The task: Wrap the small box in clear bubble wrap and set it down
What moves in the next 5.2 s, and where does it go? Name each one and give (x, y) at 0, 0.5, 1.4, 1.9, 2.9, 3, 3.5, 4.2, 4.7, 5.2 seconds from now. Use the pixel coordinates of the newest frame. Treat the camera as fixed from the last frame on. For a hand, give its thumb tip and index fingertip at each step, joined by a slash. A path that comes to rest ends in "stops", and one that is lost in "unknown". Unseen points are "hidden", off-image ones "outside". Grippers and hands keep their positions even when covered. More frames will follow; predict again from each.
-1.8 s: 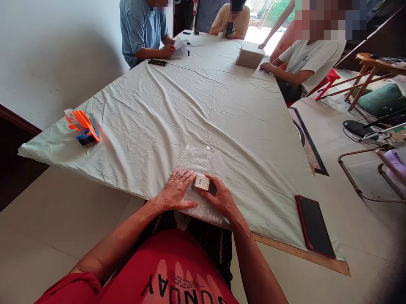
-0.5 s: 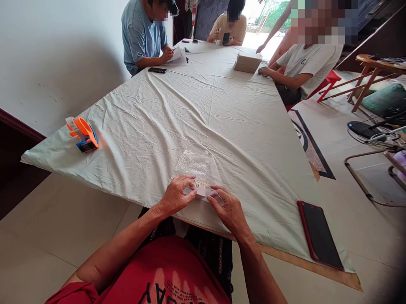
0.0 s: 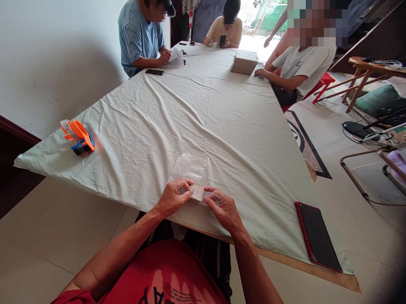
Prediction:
clear bubble wrap sheet: (193, 177) (197, 180) (193, 181) (193, 180) (201, 177) (201, 177) (204, 183) (203, 180) (199, 179) (197, 181)
left hand: (190, 190)/(190, 193) (191, 192)/(190, 195) (194, 191)/(193, 192) (169, 184)/(170, 182) (192, 186)/(188, 186) (193, 187)/(190, 187) (196, 198)/(197, 197) (197, 199)/(197, 200) (198, 199)/(200, 201) (198, 198)/(199, 186)
right hand: (206, 197)/(205, 203) (208, 198)/(204, 199) (198, 205)/(192, 196) (194, 200)/(189, 193) (197, 198)/(190, 190) (198, 201)/(192, 194) (214, 199)/(216, 188) (208, 194)/(211, 184) (203, 187)/(206, 183) (202, 203)/(203, 180)

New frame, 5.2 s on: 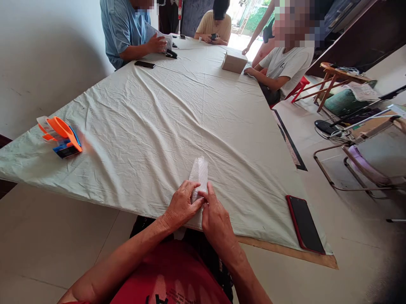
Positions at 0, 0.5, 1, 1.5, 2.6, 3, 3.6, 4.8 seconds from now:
clear bubble wrap sheet: (199, 182) (199, 183) (200, 182) (201, 184) (200, 180) (204, 181) (203, 202) (202, 181)
left hand: (200, 198)/(202, 186) (197, 200)/(202, 188) (201, 194)/(201, 186) (198, 194)/(201, 183) (201, 194)/(205, 193) (198, 192)/(200, 184) (194, 195)/(194, 195) (203, 185)/(196, 180)
right hand: (206, 204)/(205, 180) (209, 202)/(209, 192) (203, 197)/(199, 191) (208, 184)/(208, 182) (198, 175)/(201, 176) (202, 181)/(204, 183) (204, 202)/(201, 200) (205, 180)/(202, 183)

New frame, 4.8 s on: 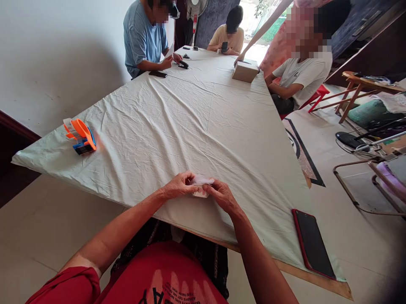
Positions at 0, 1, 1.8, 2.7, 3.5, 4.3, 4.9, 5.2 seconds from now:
small cardboard box: (200, 192) (199, 205) (200, 200) stops
clear bubble wrap sheet: (201, 185) (200, 199) stops
left hand: (202, 189)/(196, 184) (196, 200)/(197, 193) (197, 197)/(199, 178) (197, 197)/(201, 178) (197, 193)/(202, 182) (195, 198)/(201, 188) stops
right hand: (204, 184)/(202, 187) (200, 196)/(197, 195) (204, 188)/(200, 195) (202, 188)/(204, 192) (202, 186)/(199, 193) (201, 191)/(196, 192) stops

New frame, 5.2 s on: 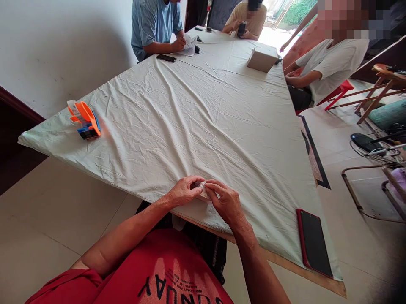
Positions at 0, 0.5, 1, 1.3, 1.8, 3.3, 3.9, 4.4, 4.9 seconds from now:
small cardboard box: (204, 193) (204, 192) (207, 191) (212, 187) stops
clear bubble wrap sheet: (204, 191) (204, 190) (206, 190) (211, 186) stops
pale green tablecloth: (204, 131) (204, 131) (204, 131) (204, 131) (204, 131) hidden (194, 135) stops
left hand: (202, 189)/(207, 182) (202, 189)/(207, 182) (200, 187)/(204, 177) (188, 185)/(191, 173) (176, 197)/(178, 181) unknown
right hand: (208, 187)/(200, 186) (210, 192)/(203, 186) (205, 196)/(208, 174) (209, 193)/(217, 174) (215, 200)/(222, 178) unknown

